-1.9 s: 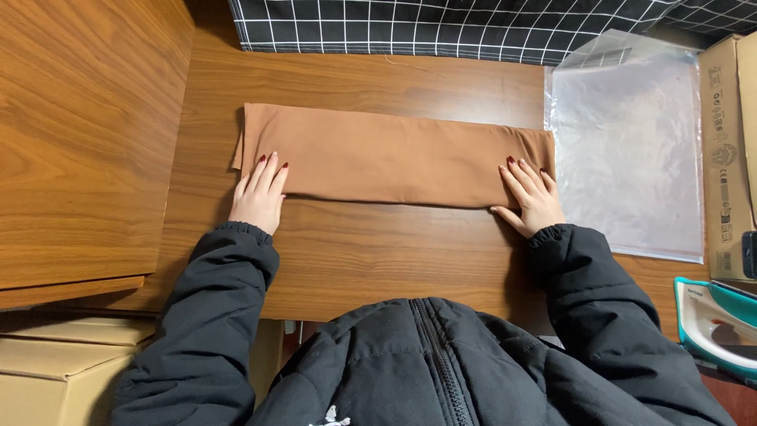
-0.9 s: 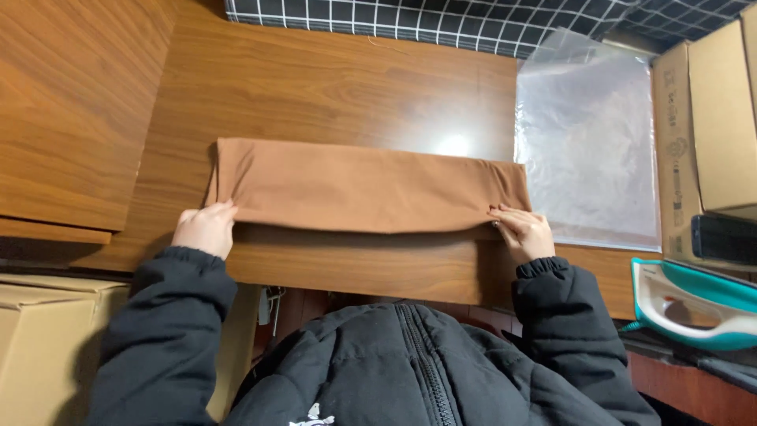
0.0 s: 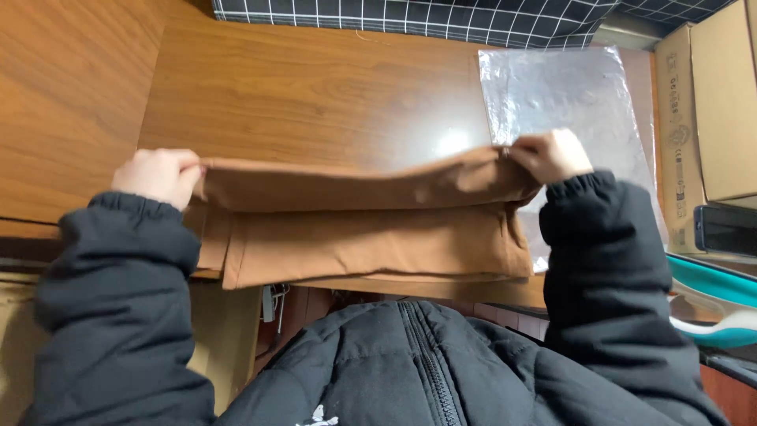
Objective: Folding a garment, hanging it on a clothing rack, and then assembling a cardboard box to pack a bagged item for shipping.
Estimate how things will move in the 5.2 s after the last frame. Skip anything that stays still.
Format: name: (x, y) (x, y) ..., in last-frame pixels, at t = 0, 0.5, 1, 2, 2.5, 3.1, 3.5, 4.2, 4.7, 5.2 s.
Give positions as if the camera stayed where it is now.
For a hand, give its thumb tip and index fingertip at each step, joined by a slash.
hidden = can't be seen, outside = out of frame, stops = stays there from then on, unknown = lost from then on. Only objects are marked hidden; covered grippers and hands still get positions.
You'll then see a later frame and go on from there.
brown T-shirt: (361, 219) (358, 180) (344, 174) (332, 148) (335, 143) (335, 163) (349, 174) (335, 170) stops
clear plastic bag: (562, 124) (562, 124) (571, 131) (600, 135) (601, 133) (590, 136) stops
left hand: (198, 168)/(198, 177) (295, 108)/(279, 79) (296, 134)/(286, 102) (421, 146)/(411, 115) (423, 146)/(413, 115) (426, 146)/(414, 115) (346, 162)/(331, 132) (233, 274)/(221, 232) (202, 253)/(211, 236) (185, 204)/(187, 198)
right hand: (509, 151)/(510, 154) (437, 116)/(444, 103) (501, 149)/(523, 129) (535, 132)/(566, 122) (515, 100)/(543, 81) (473, 115)/(492, 88) (453, 154)/(467, 121) (445, 250)/(449, 203) (456, 254)/(446, 231) (481, 195)/(477, 188)

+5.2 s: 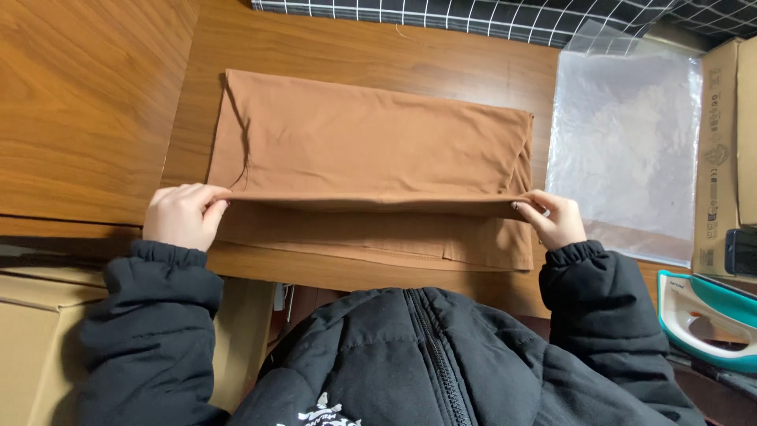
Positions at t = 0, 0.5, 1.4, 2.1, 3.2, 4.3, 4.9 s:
brown T-shirt: (376, 172) (385, 166) (383, 119) (380, 133) (407, 190) (396, 160) (396, 133)
left hand: (223, 203)/(225, 197) (233, 88)/(228, 84) (245, 126)/(222, 115) (226, 181)/(219, 184) (255, 266)/(239, 272) (330, 75)/(333, 46) outside
right hand: (517, 207)/(515, 199) (521, 104)/(525, 103) (518, 154)/(537, 143) (518, 221)/(523, 228) (571, 298)/(575, 299) (491, 90)/(497, 68) (505, 15)/(512, 13)

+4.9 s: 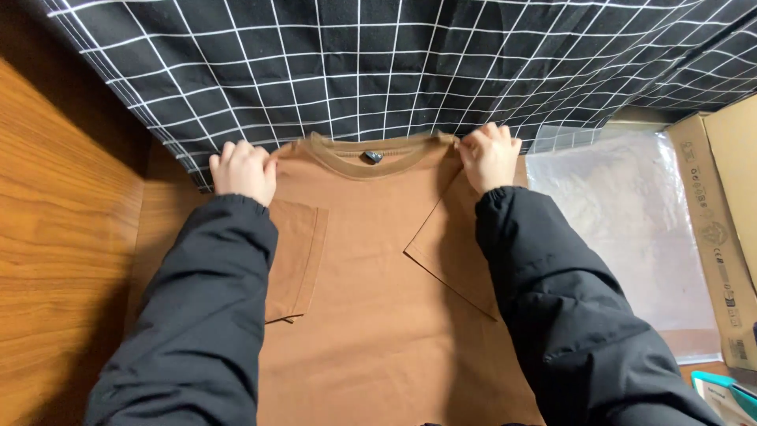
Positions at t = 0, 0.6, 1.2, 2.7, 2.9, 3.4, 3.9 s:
brown T-shirt: (373, 290) (366, 288) (381, 298) (397, 286) stops
left hand: (272, 165)/(262, 166) (325, 206)/(306, 174) (369, 244)/(345, 214) (363, 243)/(342, 213) (346, 240)/(326, 211) (326, 244)/(301, 219) (265, 243)/(265, 233)
right hand: (460, 148)/(468, 147) (422, 185)/(430, 157) (424, 279)/(431, 251) (609, 193)/(631, 183) (490, 181)/(506, 164) (476, 192)/(501, 166) (338, 243)/(348, 205)

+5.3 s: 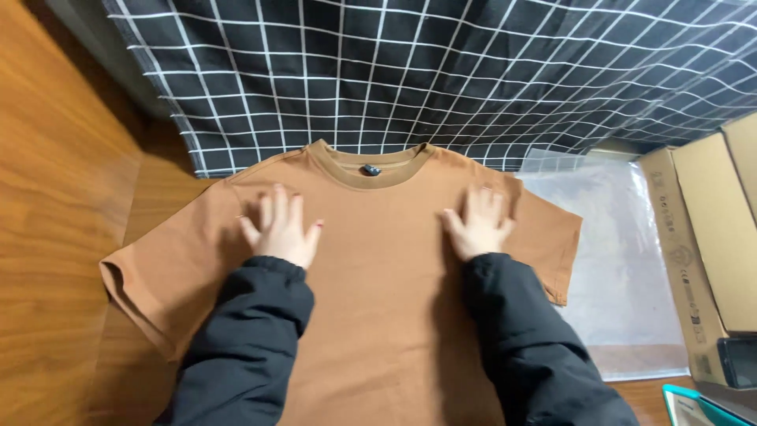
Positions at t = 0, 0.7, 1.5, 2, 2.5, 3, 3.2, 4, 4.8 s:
brown T-shirt: (373, 290) (369, 277) (372, 280) (393, 317) outside outside outside outside outside
left hand: (318, 224)/(299, 199) (318, 156)/(304, 141) (326, 169)/(313, 165) (329, 205)/(319, 208) (378, 306)/(361, 311) outside outside outside outside
right hand: (446, 208)/(470, 186) (429, 160)/(439, 142) (427, 170)/(436, 169) (480, 233)/(483, 235) (603, 389)/(608, 398) outside outside outside unknown

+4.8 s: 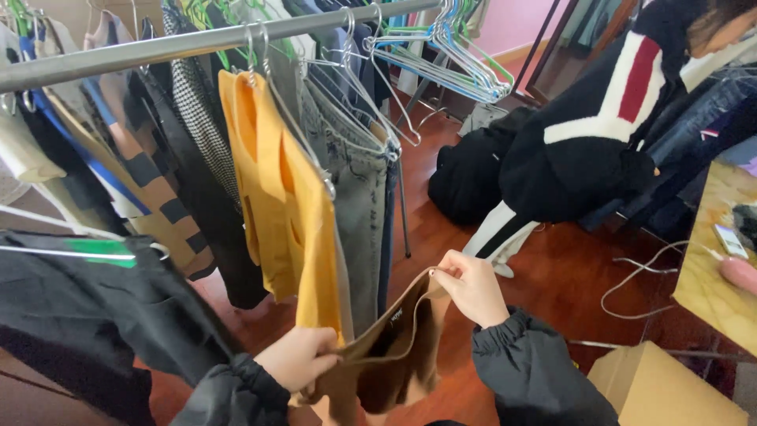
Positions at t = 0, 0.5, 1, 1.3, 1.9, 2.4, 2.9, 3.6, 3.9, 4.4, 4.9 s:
brown T-shirt: (384, 361) (414, 314) (397, 281) (372, 299) (344, 304) (325, 304) (315, 327) (328, 333) (335, 330) (340, 331) (336, 323)
white wire hanger: (384, 95) (384, 95) (384, 95) (384, 95) (394, 55) (485, 124) (462, 239) (417, 240) (380, 256) (337, 282) (339, 273)
left hand: (335, 357)/(323, 360) (371, 309)/(374, 313) (344, 257)/(342, 261) (345, 263)/(343, 264) (301, 257)/(307, 270) (273, 256)/(272, 267) (264, 256)/(265, 266) (268, 263)/(274, 274) (287, 263)/(288, 272) (321, 268)/(323, 280) (315, 270)/(305, 276)
right hand: (432, 270)/(444, 284) (464, 224)/(473, 237) (438, 207)/(436, 207) (409, 115)/(421, 96) (405, 77)/(402, 93) (515, 131)/(504, 121) (505, 230)/(485, 225) (470, 226)/(454, 219) (441, 240)/(422, 234) (388, 276)/(378, 272) (390, 245)/(379, 255)

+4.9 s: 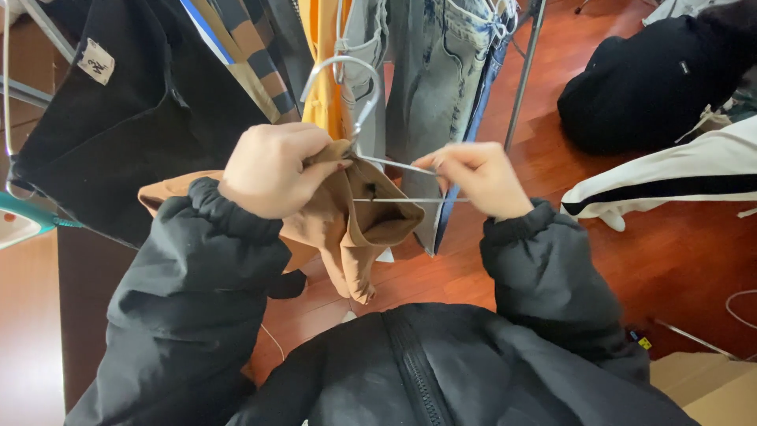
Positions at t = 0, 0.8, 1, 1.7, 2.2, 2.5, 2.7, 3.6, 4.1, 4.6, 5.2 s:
brown T-shirt: (343, 225) (323, 216) (325, 220) (349, 211) (345, 213) (338, 214) (331, 217) (318, 233) (294, 213) (259, 158) (195, 146)
white wire hanger: (357, 172) (281, 159) (265, 173) (306, 173) (309, 172) (307, 173) (309, 173) (338, 129) (324, 94) (213, 4) outside
black trousers on a hanger: (118, 124) (118, 124) (118, 124) (118, 124) (118, 124) (118, 124) (118, 124) (118, 124) (118, 124) (119, 140) (80, 170)
left hand: (333, 160)/(320, 164) (264, 157)/(257, 167) (248, 178)/(243, 187) (298, 176)/(295, 180) (297, 176)/(295, 183) (293, 180)/(292, 182) (294, 179)/(292, 182) (198, 153)/(195, 167) (147, 127)/(142, 160) (37, 104)/(58, 136) outside
right hand: (437, 154)/(419, 163) (390, 172)/(392, 169) (419, 154)/(419, 151) (411, 140)/(404, 131) (404, 156)/(394, 158) (386, 162)/(380, 151) (369, 176)/(388, 181) (414, 159)/(401, 173) (400, 146)/(388, 153) (293, 87)/(281, 101) (136, 32)/(151, 52)

